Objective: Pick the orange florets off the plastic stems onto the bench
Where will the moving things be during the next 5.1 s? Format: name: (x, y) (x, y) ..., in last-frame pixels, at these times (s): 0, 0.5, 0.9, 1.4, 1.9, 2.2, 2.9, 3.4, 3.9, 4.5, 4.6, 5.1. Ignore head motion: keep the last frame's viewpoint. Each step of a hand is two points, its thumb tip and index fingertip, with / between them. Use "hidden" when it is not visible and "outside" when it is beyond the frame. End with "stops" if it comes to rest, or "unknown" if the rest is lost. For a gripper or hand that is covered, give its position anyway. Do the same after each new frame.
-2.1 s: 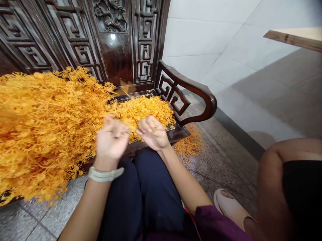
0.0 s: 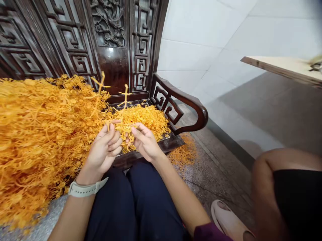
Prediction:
bunch of stripped orange plastic stems: (111, 114) (139, 135) (138, 136) (113, 129) (126, 139) (127, 138) (130, 139) (120, 134) (133, 141) (126, 124) (127, 130) (123, 124)
left hand: (116, 123)/(118, 122) (140, 137)/(135, 143) (138, 138)/(137, 139) (116, 129)/(117, 129) (128, 135)/(125, 134) (129, 137)/(125, 131) (134, 134)/(125, 143) (124, 134)/(112, 145) (136, 138)/(124, 147) (127, 127)/(123, 137) (128, 129)/(126, 135) (127, 130)/(122, 131)
right hand: (131, 129)/(131, 129) (144, 126)/(147, 128) (148, 125)/(151, 129) (158, 125)/(162, 129) (137, 128)/(135, 126) (135, 128)/(135, 123) (136, 128)/(137, 129) (159, 123)/(160, 132) (132, 137)/(132, 138) (142, 135)/(140, 131) (139, 137)/(135, 134) (133, 141)/(134, 144)

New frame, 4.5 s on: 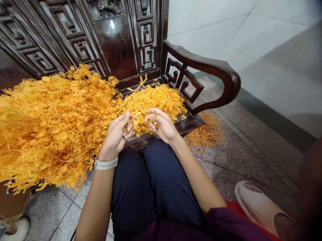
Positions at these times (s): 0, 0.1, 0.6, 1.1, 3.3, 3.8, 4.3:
bunch of stripped orange plastic stems: (132, 107) (133, 113) (129, 108) (112, 106) hidden hidden hidden
left hand: (133, 110)/(131, 120) (134, 112)/(134, 119) (133, 114)/(130, 115) (112, 115)/(111, 114) (151, 123)/(152, 127) (141, 122)/(139, 122) (107, 168)/(110, 167)
right hand: (151, 118)/(149, 114) (148, 120)/(144, 117) (140, 124)/(144, 127) (153, 116)/(157, 122) unknown

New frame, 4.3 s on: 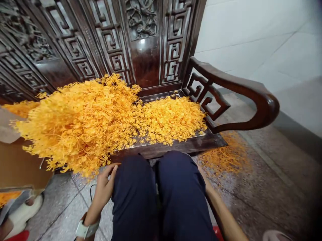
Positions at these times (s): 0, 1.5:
left hand: (119, 167)/(121, 167) (122, 112)/(106, 94)
right hand: (187, 162)/(186, 166) (128, 106)/(131, 109)

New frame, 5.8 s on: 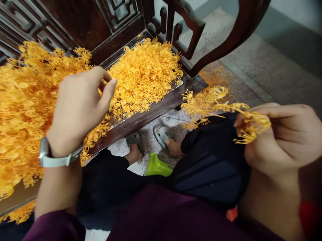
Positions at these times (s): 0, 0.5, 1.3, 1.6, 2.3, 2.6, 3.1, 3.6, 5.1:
orange plastic sprig with florets: (208, 111) (196, 115) (154, 111) (140, 131) (141, 121) (131, 112) (125, 109) (118, 100) (124, 119)
left hand: (115, 80)/(113, 83) (119, 132)/(114, 134) (157, 91)/(165, 85) (154, 99)/(149, 107) (152, 99)/(150, 102) (135, 85)/(127, 98) (133, 88)/(127, 97) (121, 70)/(119, 84) (141, 108)/(134, 113)

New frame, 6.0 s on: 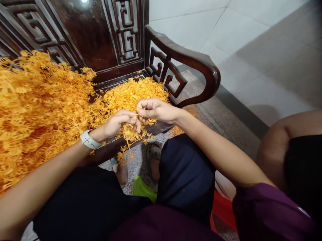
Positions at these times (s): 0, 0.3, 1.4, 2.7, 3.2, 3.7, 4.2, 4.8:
orange plastic sprig with florets: (131, 133) (127, 136) (116, 129) (84, 52) (106, 83) (113, 102) (119, 102) (59, 109)
left hand: (136, 122)/(137, 130) (122, 115)/(110, 124) (131, 111)/(122, 115) (90, 49)/(97, 67) (108, 70)/(107, 75) (120, 78)/(115, 90) (115, 78)/(106, 91) (22, 38)/(30, 47)
right hand: (138, 114)/(141, 116) (149, 110)/(150, 110) (127, 104)/(133, 104) (114, 152)/(112, 156) (114, 90)/(117, 87) (118, 94)/(123, 95) (115, 91)/(118, 92) (128, 83)/(128, 76)

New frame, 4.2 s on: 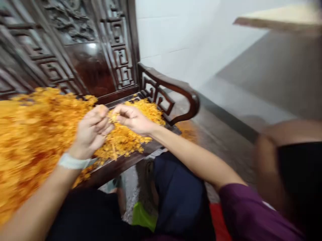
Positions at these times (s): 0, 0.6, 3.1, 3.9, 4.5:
orange plastic sprig with florets: (114, 127) (62, 135) (102, 135) (101, 124) hidden
left hand: (110, 110)/(103, 119) (44, 87)/(49, 94) (102, 130)/(109, 126) (107, 105)/(102, 105) unknown
right hand: (109, 120)/(113, 118) (121, 111)/(121, 105) (139, 137)/(139, 142) (107, 130)/(111, 132) (132, 96)/(141, 100)

